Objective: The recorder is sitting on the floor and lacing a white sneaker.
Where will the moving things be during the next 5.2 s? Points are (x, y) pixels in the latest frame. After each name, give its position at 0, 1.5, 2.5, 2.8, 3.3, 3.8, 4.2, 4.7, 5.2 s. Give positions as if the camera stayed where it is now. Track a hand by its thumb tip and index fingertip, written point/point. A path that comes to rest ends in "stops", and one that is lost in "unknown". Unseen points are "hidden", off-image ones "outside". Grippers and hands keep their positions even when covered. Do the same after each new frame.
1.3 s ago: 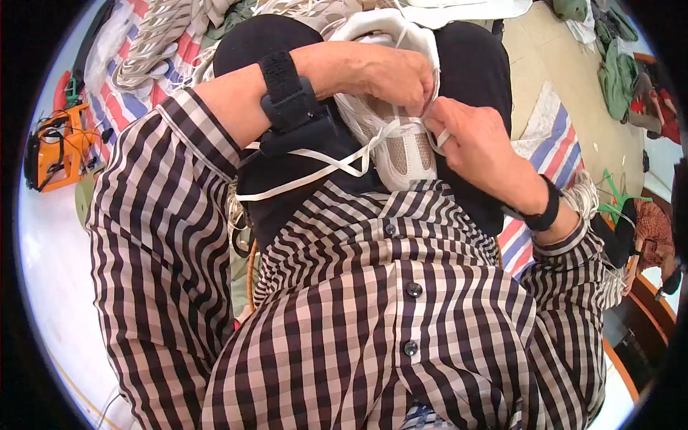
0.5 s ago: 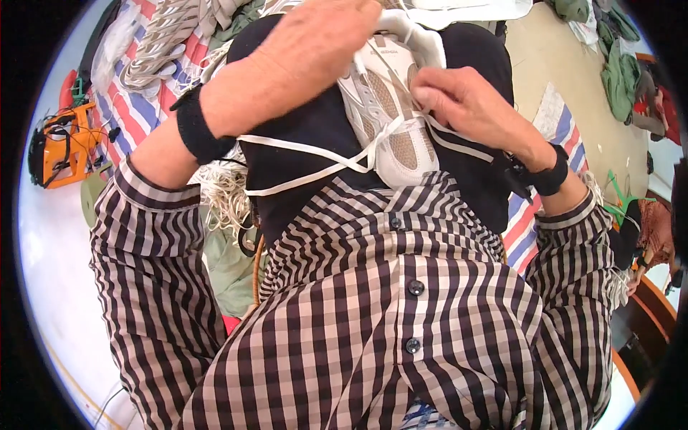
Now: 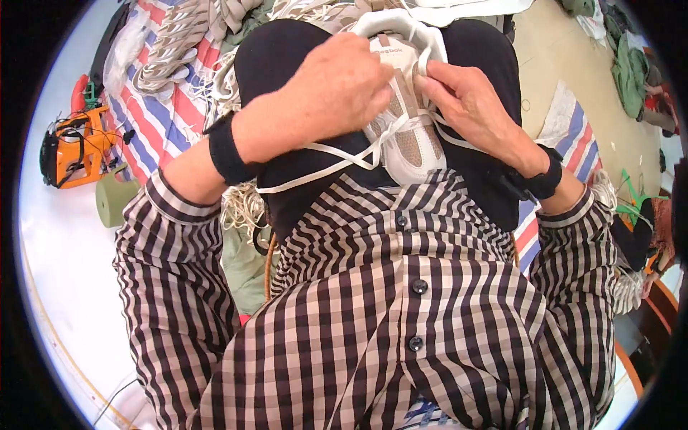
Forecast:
white and beige sneaker: (403, 99) (383, 104) (385, 106) (388, 98) (387, 95) stops
flat white shoelace: (398, 124) (373, 127) (381, 131) (383, 121) (383, 113) (389, 104) (388, 106) stops
left hand: (380, 86)/(373, 76) (364, 76)/(359, 89) (361, 54)/(366, 62) (368, 55)/(368, 56) (375, 61)/(379, 62) (389, 64)/(393, 63) (391, 65)/(392, 70) (387, 68)/(390, 72) (388, 77)/(389, 76)
right hand: (422, 83)/(429, 87) (388, 81)/(383, 87) (389, 79)/(382, 86) (385, 68)/(385, 83) (379, 76)/(383, 84) (387, 78)/(391, 86) (390, 81)/(394, 87) (386, 83)/(390, 93) (384, 89)/(394, 99)

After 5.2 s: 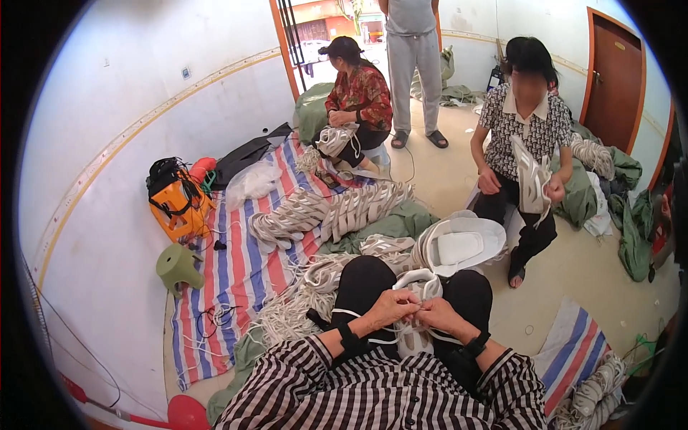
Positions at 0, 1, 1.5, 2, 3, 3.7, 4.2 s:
left hand: (417, 306)/(418, 306) (415, 302)/(417, 302) (417, 306)/(419, 308) (413, 299)/(416, 301) (419, 309)/(420, 310) (421, 306)/(426, 300) (424, 311)/(429, 290)
right hand: (414, 313)/(419, 321) (412, 312)/(415, 320) (413, 313)/(411, 316) (419, 307)/(414, 315) (416, 318)/(414, 319) (429, 299)/(425, 303) (425, 303)/(425, 309)

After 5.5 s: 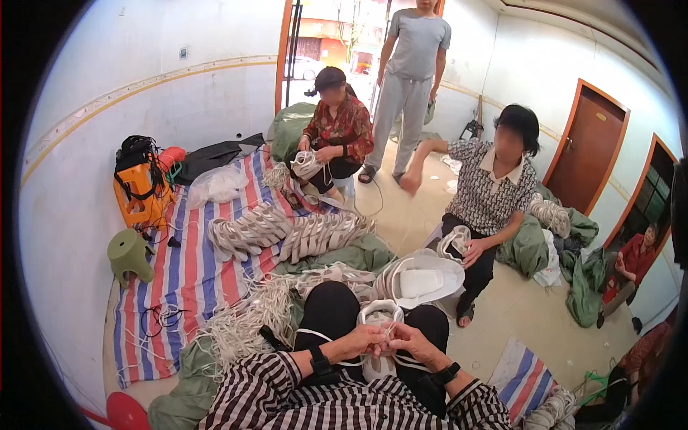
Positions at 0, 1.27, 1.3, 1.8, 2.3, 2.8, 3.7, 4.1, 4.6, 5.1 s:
flat white shoelace: (380, 348) (385, 345) (385, 345) (375, 349) (396, 322) (418, 349) (385, 348) stops
left hand: (386, 335)/(388, 341) (377, 333)/(386, 320) (377, 334)/(386, 321) (382, 347)/(389, 337) (384, 342)/(399, 326) (402, 360)/(412, 354) (371, 337)/(377, 337) (366, 339)/(373, 340) (388, 338)/(393, 341) (396, 344)/(396, 350)
right hand: (390, 339)/(383, 331) (392, 317)/(390, 329) (386, 318)/(385, 329) (352, 325)/(356, 337) (423, 267)/(417, 279) (452, 328)/(443, 334) (402, 379)/(398, 365) (391, 368)/(388, 358) (383, 379)/(375, 373) (377, 377)/(372, 374)

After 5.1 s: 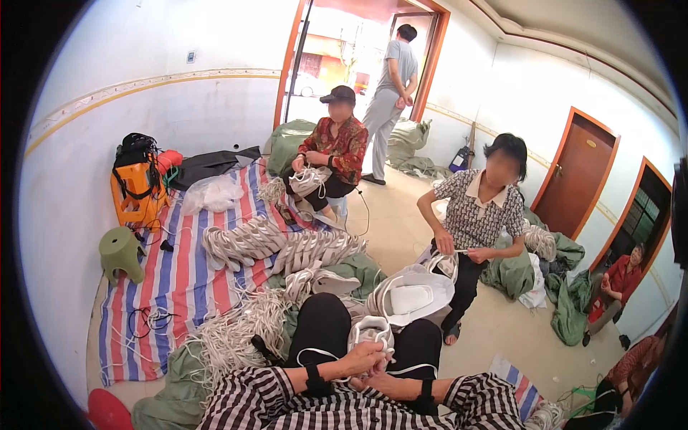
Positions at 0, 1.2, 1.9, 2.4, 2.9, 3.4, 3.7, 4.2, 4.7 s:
left hand: (386, 354)/(385, 361) (374, 354)/(382, 355) (387, 338)/(392, 339) (293, 267)/(297, 270) (364, 386)/(369, 384) (354, 394)/(376, 383) (361, 392)/(377, 383) (371, 392)/(377, 385) (370, 392)/(377, 386)
right hand: (366, 388)/(360, 385) (393, 354)/(394, 337) (374, 359)/(371, 366) (373, 350)/(376, 362) stops

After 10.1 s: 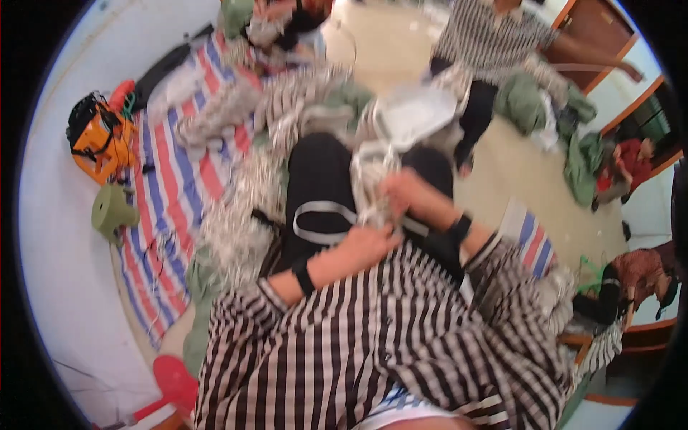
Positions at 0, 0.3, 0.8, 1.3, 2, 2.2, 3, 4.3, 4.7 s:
flat white shoelace: (371, 213) (384, 209) (392, 192) (404, 174) (407, 179) (409, 173) (404, 184) hidden (378, 178)
left hand: (379, 248)/(400, 236) (378, 249)/(390, 240) (370, 248)/(394, 236) (374, 242)/(391, 228) (380, 243)/(395, 232) (382, 243)/(397, 231) (378, 247)/(395, 235) (379, 244)/(398, 233) (355, 218)/(357, 203)
right hand: (384, 185)/(388, 198) (422, 110)/(417, 122) (437, 116)/(438, 130) (454, 92)/(449, 111) (463, 99)/(458, 122) (461, 94)/(457, 117) (451, 90)/(449, 111) unknown

